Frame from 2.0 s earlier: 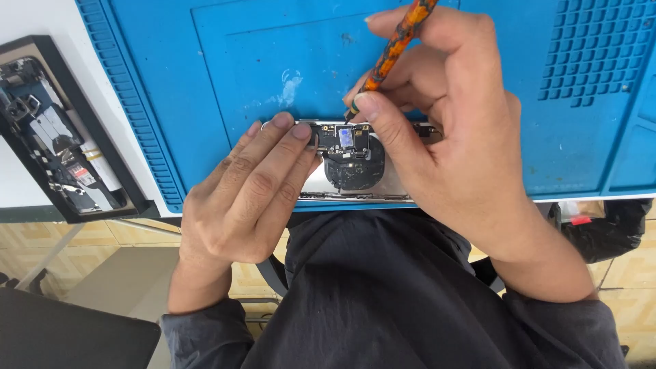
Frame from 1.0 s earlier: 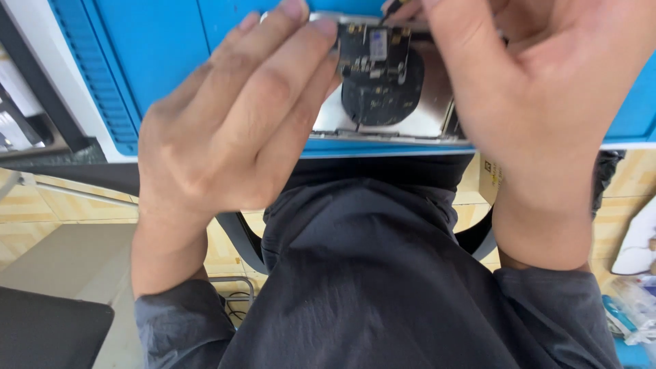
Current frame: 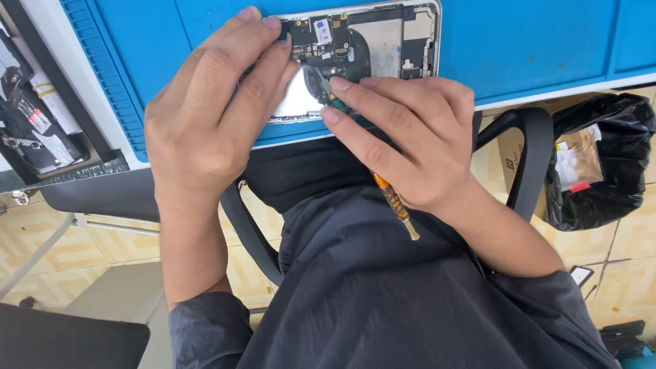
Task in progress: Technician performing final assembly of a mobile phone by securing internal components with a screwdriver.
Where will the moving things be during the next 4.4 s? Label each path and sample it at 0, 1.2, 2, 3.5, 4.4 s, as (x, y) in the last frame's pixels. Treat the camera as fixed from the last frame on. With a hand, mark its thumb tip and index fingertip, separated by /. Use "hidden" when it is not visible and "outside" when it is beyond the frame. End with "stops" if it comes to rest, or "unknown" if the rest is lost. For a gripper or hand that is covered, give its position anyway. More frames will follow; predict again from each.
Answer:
orange and black precision hand tool: (377, 176) (368, 178) outside outside outside
opened phone housing with logic board: (333, 67) (328, 68) (283, 16) (294, 20) (317, 25)
left hand: (293, 57)/(284, 40) (292, 58)/(283, 41) (256, 32)/(247, 12) (268, 28)/(252, 2) (283, 29)/(273, 3)
right hand: (345, 114)/(328, 107) (336, 103)/(318, 101) outside outside outside

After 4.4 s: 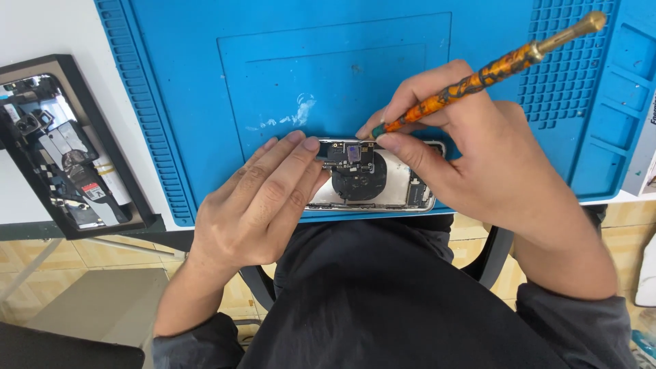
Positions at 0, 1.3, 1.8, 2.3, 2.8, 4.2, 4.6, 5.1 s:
orange and black precision hand tool: (469, 85) (421, 62) (412, 55) (411, 64) (400, 68) (453, 71) (480, 73) (371, 200)
opened phone housing with logic board: (354, 175) (359, 181) (358, 183) (361, 185) (362, 186) (363, 185) (364, 189) (357, 189)
left hand: (326, 172)/(321, 157) (330, 171)/(327, 153) (330, 176)/(330, 158) (333, 178)/(336, 161) (331, 181)/(335, 166) (338, 188)/(341, 180) (333, 189)/(339, 181) (331, 195)/(332, 187)
right hand: (382, 137)/(396, 108) (371, 132)/(385, 93) (370, 130)/(380, 86) (372, 133)/(383, 86) (369, 132)/(380, 67) (415, 111)/(430, 66) (456, 100)/(451, 102) (374, 179)/(391, 176)

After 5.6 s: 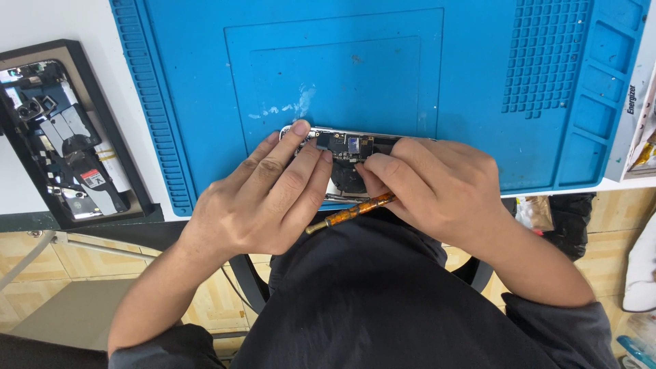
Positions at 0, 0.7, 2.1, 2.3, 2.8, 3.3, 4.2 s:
orange and black precision hand tool: (364, 207) (382, 210) (467, 96) (466, 112) (465, 122) (467, 125) (409, 54)
opened phone housing with logic board: (355, 169) (349, 165) (339, 156) (338, 150) (337, 151) (342, 155) (350, 157)
left hand: (322, 165)/(327, 157) (322, 160)/(322, 153) (310, 162)/(314, 150) (306, 159)/(315, 146) (306, 153)/(318, 140) (317, 155)/(320, 140) (316, 151)/(325, 144)
right hand: (360, 167)/(376, 162) (387, 161)/(381, 167) (389, 134)/(379, 114) (379, 130)/(362, 113) (382, 137)/(370, 120) (379, 141)/(365, 122) (376, 109)/(364, 58)

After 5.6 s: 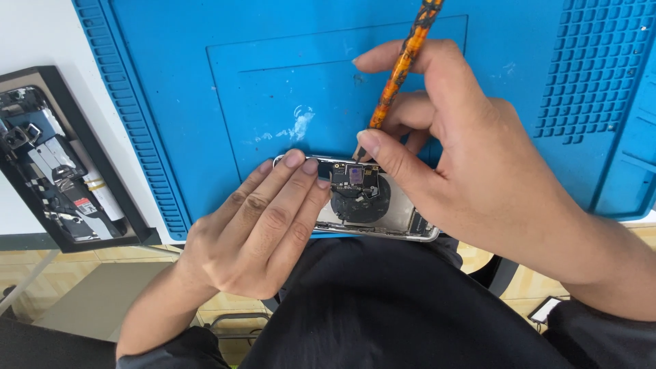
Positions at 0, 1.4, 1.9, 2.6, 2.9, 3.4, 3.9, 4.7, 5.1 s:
orange and black precision hand tool: (405, 64) (388, 107) (384, 111) (356, 187) (342, 221) (332, 227) (335, 235) (347, 227) (350, 225)
opened phone housing with logic board: (355, 197) (345, 209) (330, 219) (289, 223) (258, 225) (257, 222) (255, 225) (264, 225) (269, 225)
left hand: (320, 198)/(328, 182) (320, 200)/(296, 193) (310, 203)/(274, 214) (265, 183)/(255, 205) (217, 202)/(243, 225) (233, 194)/(237, 241) (225, 201)/(226, 242) (262, 225)/(230, 252) (268, 210)/(237, 263)
right hand: (363, 141)/(368, 65) (369, 135)/(378, 75) (364, 140)/(370, 83) (318, 207)/(333, 167) (292, 224)/(294, 197) (286, 227)/(286, 200) (286, 223)/(286, 202) (297, 223)/(291, 200) (297, 224)/(288, 200)

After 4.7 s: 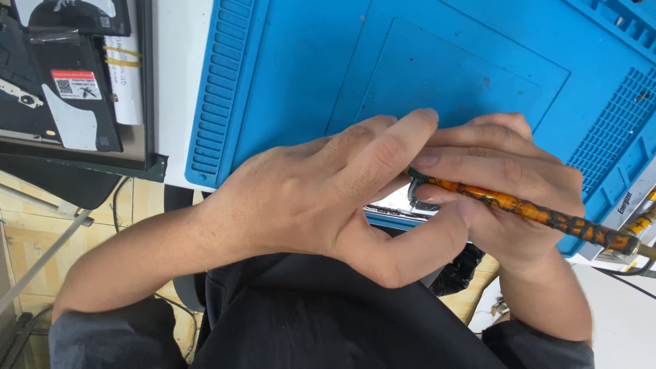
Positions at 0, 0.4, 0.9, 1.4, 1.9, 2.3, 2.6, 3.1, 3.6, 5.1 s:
orange and black precision hand tool: (523, 208) (528, 206) (537, 200) (528, 210) (517, 219) (513, 223) (518, 221) (514, 219) (524, 226) (534, 215)
opened phone housing with logic board: (415, 187) (416, 188) (418, 190) (413, 191) (400, 192) (403, 189) (407, 189) (409, 187) (424, 192) (432, 190)
left hand: (437, 185)/(462, 201) (428, 172)/(457, 216) (425, 177)/(457, 219) (414, 167)/(457, 220) (429, 165)/(453, 219) (428, 162)/(452, 219) (422, 169)/(458, 216) (428, 169)/(462, 208) (410, 190)/(481, 134) (433, 163)/(484, 188)
right hand: (423, 195)/(429, 169) (423, 196)/(426, 169) (426, 193)/(431, 167) (425, 197)/(430, 170) (417, 195)/(421, 170) (419, 196)/(423, 173) (417, 196)/(423, 173) (410, 191)/(420, 169) (409, 196)/(420, 168) (439, 190)/(433, 171)

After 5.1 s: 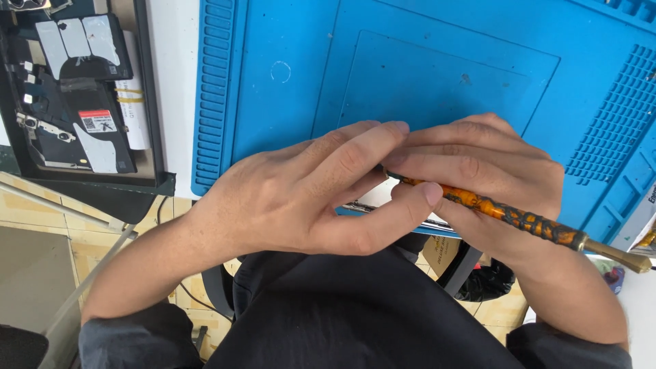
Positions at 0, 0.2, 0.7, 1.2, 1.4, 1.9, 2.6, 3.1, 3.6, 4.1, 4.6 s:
orange and black precision hand tool: (497, 209) (500, 208) (509, 203) (503, 212) (502, 211) (508, 205) (502, 206) (497, 204) (500, 208) (497, 213) (489, 221)
left hand: (394, 164)/(433, 186) (398, 170)/(429, 191) (393, 164)/(429, 192) (400, 169)/(427, 192) (408, 176)/(426, 196) (412, 175)/(429, 201) (414, 180)/(427, 203) (411, 204)/(430, 210) (416, 229)/(410, 170) (419, 225)/(398, 153) (418, 219)/(407, 170)
right hand: (405, 189)/(399, 172) (399, 188)/(399, 171) (403, 189)/(407, 170) (404, 188)/(402, 172) (400, 190)/(401, 171) (402, 193)/(404, 171) (399, 191)/(399, 172) (395, 193)/(397, 173) (392, 194)/(400, 172) stops

